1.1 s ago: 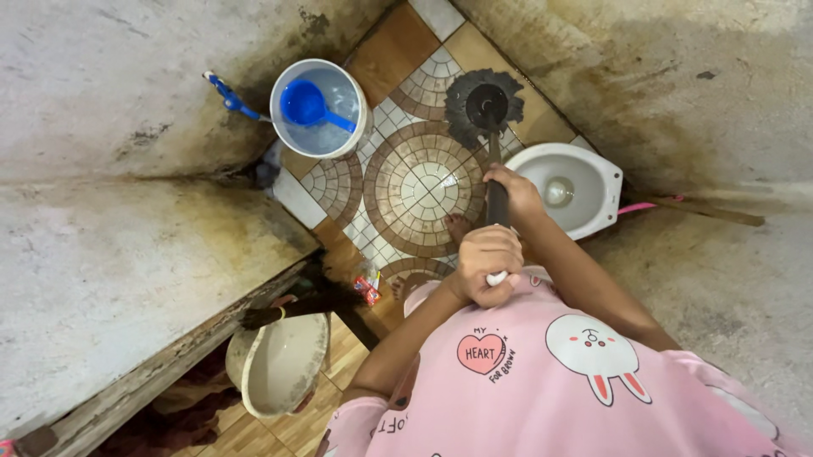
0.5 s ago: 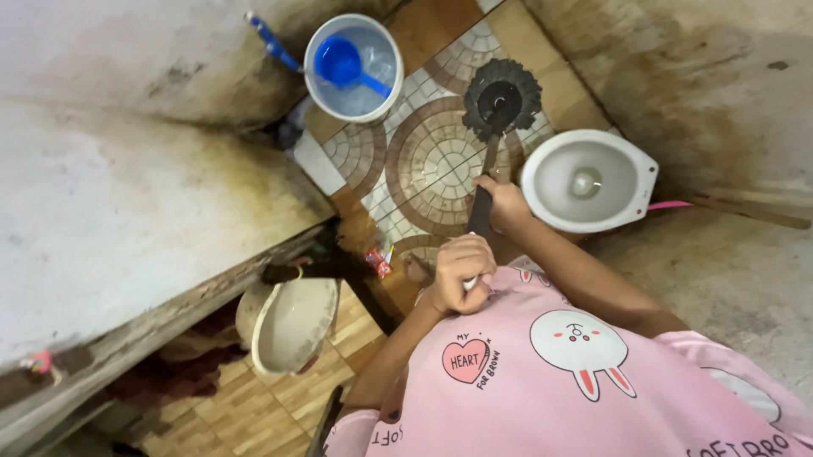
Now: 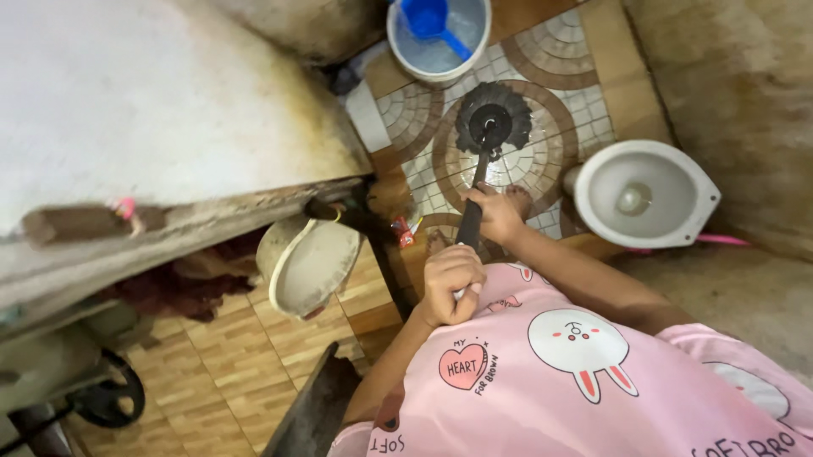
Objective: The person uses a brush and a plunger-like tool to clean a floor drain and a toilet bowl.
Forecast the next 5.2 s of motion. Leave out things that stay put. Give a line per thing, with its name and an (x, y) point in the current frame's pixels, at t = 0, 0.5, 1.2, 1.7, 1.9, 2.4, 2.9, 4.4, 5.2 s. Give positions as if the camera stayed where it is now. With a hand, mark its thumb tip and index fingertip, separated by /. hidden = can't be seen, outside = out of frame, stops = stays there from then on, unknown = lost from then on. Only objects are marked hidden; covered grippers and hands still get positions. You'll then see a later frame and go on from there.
long-handled mop with round dark gray head: (481, 166) (408, 207) (362, 236) (380, 226) (397, 214) (494, 172) (608, 145) (562, 106) (531, 108)
left hand: (476, 282)/(475, 285) (401, 322)/(402, 320) (354, 345)/(354, 347) (382, 346)/(382, 341) (410, 333)/(409, 329) (499, 298)/(499, 292) (606, 264)/(604, 259) (532, 190)/(531, 183) (499, 187)/(496, 181)
right hand: (469, 218)/(464, 195) (411, 253)/(405, 229) (379, 270)/(370, 258) (396, 259)/(392, 248) (410, 254)/(404, 236) (478, 218)/(475, 198) (559, 190)/(567, 170) (508, 151)/(516, 136) (487, 149)/(493, 137)

